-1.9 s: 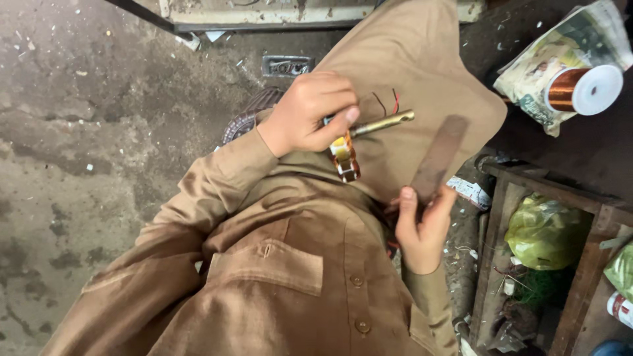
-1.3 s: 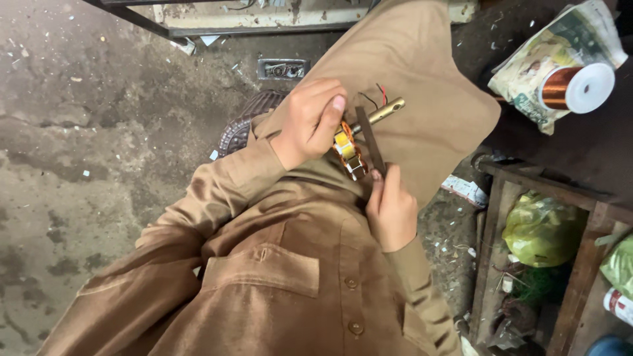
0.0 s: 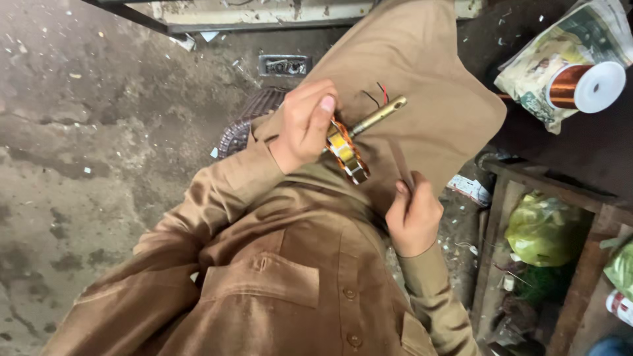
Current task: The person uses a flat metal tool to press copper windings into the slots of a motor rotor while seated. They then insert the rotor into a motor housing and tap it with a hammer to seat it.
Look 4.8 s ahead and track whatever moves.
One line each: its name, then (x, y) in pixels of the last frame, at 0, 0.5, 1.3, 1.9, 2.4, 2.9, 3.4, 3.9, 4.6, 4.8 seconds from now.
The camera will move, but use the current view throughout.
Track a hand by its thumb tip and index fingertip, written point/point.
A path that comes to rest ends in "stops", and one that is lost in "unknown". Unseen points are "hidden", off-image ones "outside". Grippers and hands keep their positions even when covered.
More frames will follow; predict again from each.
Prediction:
copper-wound motor rotor with shaft: (344, 149) (344, 146) (345, 151) (346, 152) (349, 151) (348, 159) (351, 160) (353, 158) (298, 29) (318, 23)
flat metal file with orange-black handle: (403, 168) (374, 151) (404, 170) (399, 168) (375, 151) (369, 164) (426, 147) (423, 206) (300, 173) (320, 176)
left hand: (329, 99)/(332, 110) (329, 97)/(328, 111) (337, 113)/(333, 116) (331, 105)/(334, 112) (336, 111)/(341, 116) (341, 122)/(343, 124) (347, 123)/(347, 123) (350, 96)/(344, 121) outside outside
right hand: (399, 180)/(404, 167) (391, 183)/(393, 170) (397, 184)/(405, 175) (398, 181)/(403, 174) (389, 182)/(392, 174) (388, 186)/(392, 178) (421, 175)/(429, 159) (414, 232)/(413, 216) (297, 164)/(321, 130) (358, 111)/(388, 40)

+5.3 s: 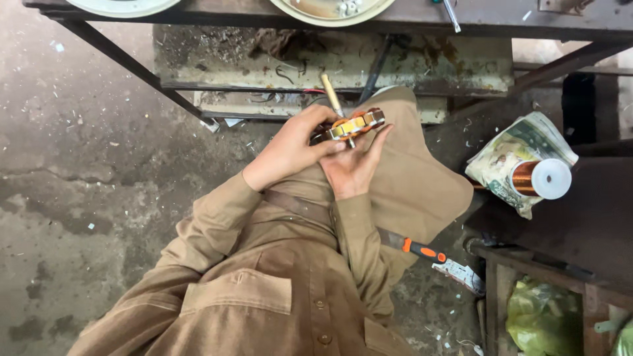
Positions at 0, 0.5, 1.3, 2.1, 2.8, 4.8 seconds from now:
copper-wound motor rotor with shaft: (350, 127) (353, 146) (353, 151) (354, 151) (351, 155) (331, 146)
white round motor housing: (124, 6) hidden hidden hidden hidden (139, 2)
left hand: (338, 149)/(336, 124) (326, 116)/(325, 99) (322, 111)/(320, 104) (339, 115)/(341, 106) (356, 119)/(363, 102) outside
right hand: (388, 132)/(357, 117) (395, 136)/(355, 117) (393, 136)/(354, 122) (363, 136)/(338, 130) (371, 133)/(335, 121) (372, 130)/(335, 111)

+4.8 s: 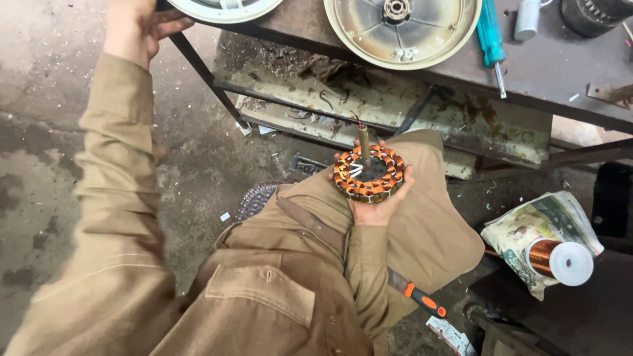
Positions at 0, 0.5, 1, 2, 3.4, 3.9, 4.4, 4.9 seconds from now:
copper-wound motor rotor with shaft: (369, 172) (367, 169) (365, 168) (432, 199) (430, 222) (411, 237) (420, 254) (446, 232)
white round motor housing: (226, 6) (228, 10) (230, 14) (347, 66) (360, 77) (374, 81) (376, 82) (380, 89)
right hand: (414, 167)/(380, 141) (411, 164)/(379, 139) (411, 168)/(382, 137) (454, 228)/(520, 154) (381, 224)/(524, 197) (337, 221)/(489, 212) (342, 251)/(508, 238) (386, 237)/(538, 208)

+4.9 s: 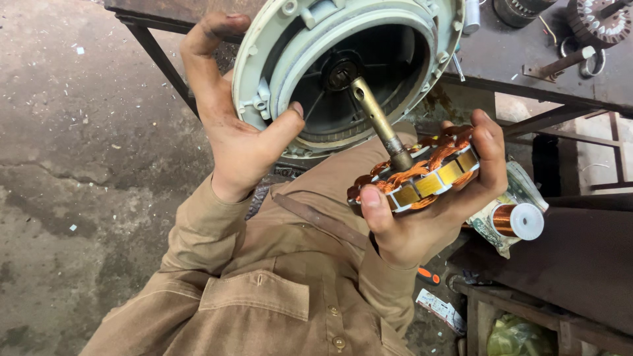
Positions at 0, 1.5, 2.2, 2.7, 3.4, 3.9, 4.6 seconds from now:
copper-wound motor rotor with shaft: (413, 173) (360, 153) (372, 185) (360, 180) (357, 184) (358, 179) (353, 177)
white round motor housing: (344, 69) (342, 141) (344, 170) (338, 171) (337, 166) (353, 156) (350, 163)
left hand: (295, 106)/(239, 34) (318, 156)/(297, 101) (337, 175)/(331, 130) (318, 147)/(320, 131) (313, 154)/(311, 132) (341, 188)/(323, 129) (339, 179)/(318, 138)
right hand: (367, 186)/(476, 141) (327, 169)/(375, 117) (344, 175)/(391, 156) (332, 168)/(381, 145) (414, 135)/(382, 132) (417, 140)/(392, 148) (412, 135)/(386, 144)

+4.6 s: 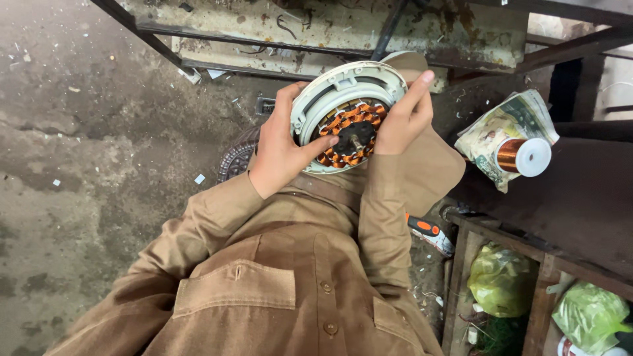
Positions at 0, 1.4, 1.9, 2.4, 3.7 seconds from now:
copper-wound motor rotor with shaft: (351, 134) (331, 119) (331, 119) (327, 129) (309, 116)
flat metal file with orange-black handle: (343, 196) (343, 196) (343, 196) (343, 196) (347, 214)
white round motor housing: (348, 117) (329, 111) (330, 112) (325, 121) (307, 117)
left hand: (334, 140)/(305, 85) (319, 102)/(310, 66) (316, 109)/(307, 67) (307, 102)/(307, 66) (293, 100)/(294, 65)
right hand: (431, 78)/(395, 86) (349, 92)/(361, 71) (352, 105)/(361, 68) (345, 113)/(356, 72) (345, 218)/(362, 209)

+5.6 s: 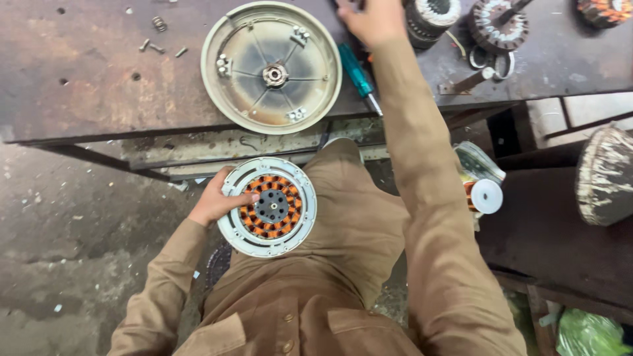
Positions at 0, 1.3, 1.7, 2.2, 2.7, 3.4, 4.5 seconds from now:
copper-wound motor rotor with shaft: (271, 206) (272, 219) (270, 216) (269, 214) (265, 210) stops
flat metal file with orange-black handle: (348, 8) (371, 81) (371, 81) hidden hidden hidden hidden
dark-handled hammer: hidden hidden (340, 209) (314, 254) (325, 240) (290, 239) (332, 233)
left hand: (257, 198)/(247, 173) (258, 214)/(244, 183) (256, 213)/(239, 183) (253, 209)/(234, 182) (246, 211)/(228, 187) (249, 217)/(227, 191) (244, 213)/(222, 192)
right hand: (335, 5)/outside (319, 109)/(322, 115) (342, 229)/(339, 231) (320, 274)/(321, 266) (324, 267)/(323, 264) (304, 251)/(311, 251) (337, 269)/(340, 263)

